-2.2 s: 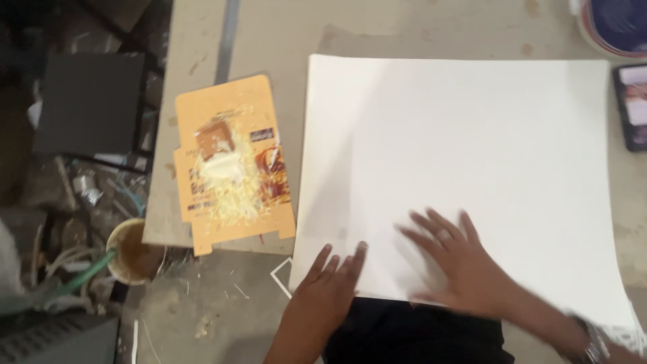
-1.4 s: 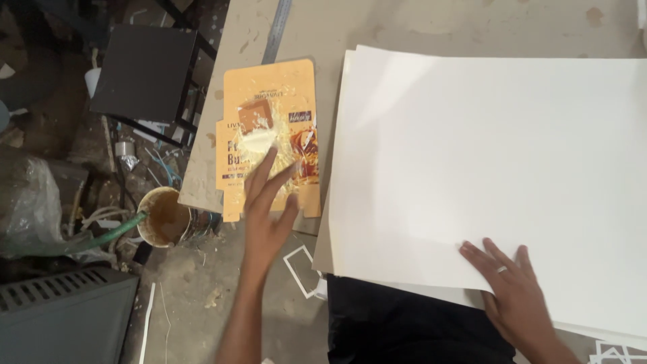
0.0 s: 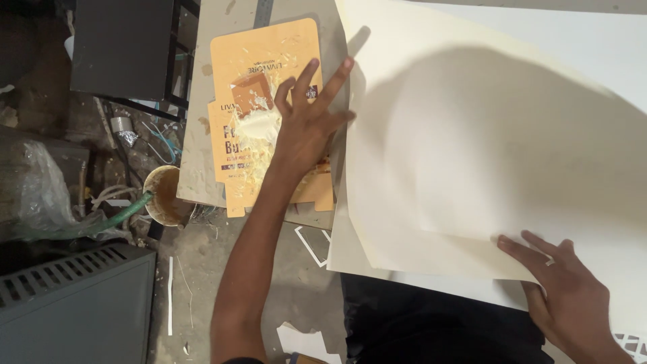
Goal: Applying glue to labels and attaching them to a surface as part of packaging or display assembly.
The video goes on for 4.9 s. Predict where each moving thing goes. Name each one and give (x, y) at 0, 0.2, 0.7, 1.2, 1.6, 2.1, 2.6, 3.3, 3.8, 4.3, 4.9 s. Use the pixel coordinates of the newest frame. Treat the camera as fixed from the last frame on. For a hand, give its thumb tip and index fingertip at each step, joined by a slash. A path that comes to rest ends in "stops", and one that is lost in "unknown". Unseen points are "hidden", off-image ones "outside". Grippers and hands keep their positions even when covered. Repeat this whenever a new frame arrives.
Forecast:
large white paper sheet with a black pattern on its underside: (505, 157) (516, 147) (512, 141) (511, 136) (481, 191) (510, 163) outside outside outside outside outside
left hand: (339, 122)/(347, 124) (337, 86)/(356, 86) (335, 24)/(356, 8) (344, 30)/(358, 25) (332, 119)/(353, 114) (299, 208)/(292, 183) (381, 256)/(360, 222) (398, 255)/(380, 230) (394, 253)/(376, 233) (404, 257)/(385, 233) (379, 233)/(356, 211)
right hand: (526, 279)/(505, 241) (526, 279)/(504, 242) (531, 273)/(504, 238) (527, 269)/(504, 236) (524, 268)/(505, 234) (522, 257)/(504, 229) (533, 37)/(533, 13) outside outside outside (407, 91)/(418, 66)

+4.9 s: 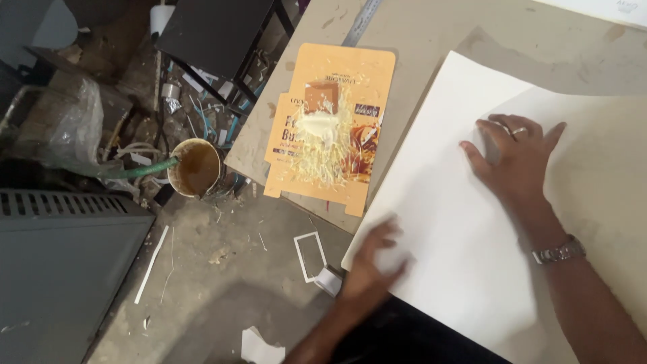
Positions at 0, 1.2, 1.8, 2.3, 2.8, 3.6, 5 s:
left hand: (402, 254)/(389, 227) (333, 180)/(335, 167) (395, 123)/(414, 107) (432, 80)/(456, 72) (426, 88)/(454, 82) (424, 88)/(453, 86) (393, 127)/(426, 137)
right hand: (466, 146)/(482, 129) (469, 150)/(488, 131) (466, 154)/(489, 130) (471, 160)/(493, 137) (473, 162)/(496, 139) (476, 163)/(498, 141) (480, 166)/(503, 149)

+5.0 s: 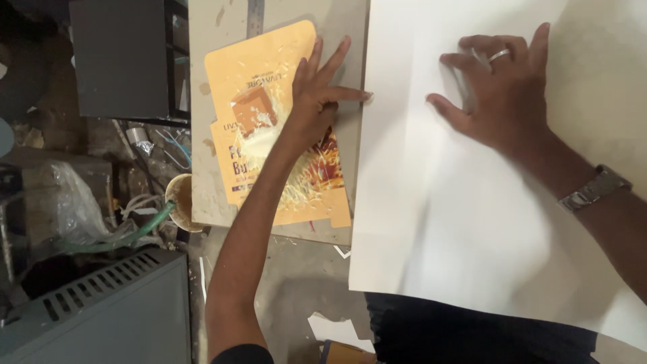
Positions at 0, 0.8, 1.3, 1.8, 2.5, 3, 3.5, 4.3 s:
left hand: (328, 105)/(366, 101) (332, 196)/(360, 206) (341, 271)/(356, 278) (292, 188)/(272, 161) (290, 195)/(281, 185) (306, 200)/(311, 171) (354, 51)/(378, 19) (344, 102)/(368, 99)
right hand: (439, 103)/(456, 70) (457, 87)/(466, 57) (457, 75)/(473, 51) (445, 100)/(451, 70) (442, 104)/(458, 73) (455, 104)/(469, 73) (442, 119)/(457, 87) (447, 112)/(462, 84)

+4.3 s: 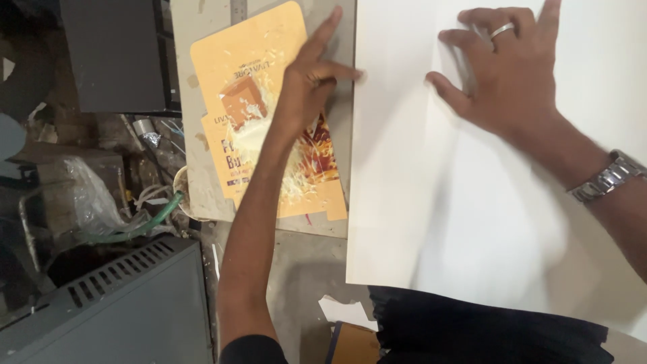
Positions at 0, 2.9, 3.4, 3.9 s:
left hand: (332, 78)/(358, 73) (346, 203)/(358, 203) (334, 118)/(353, 102) (332, 229)/(323, 215)

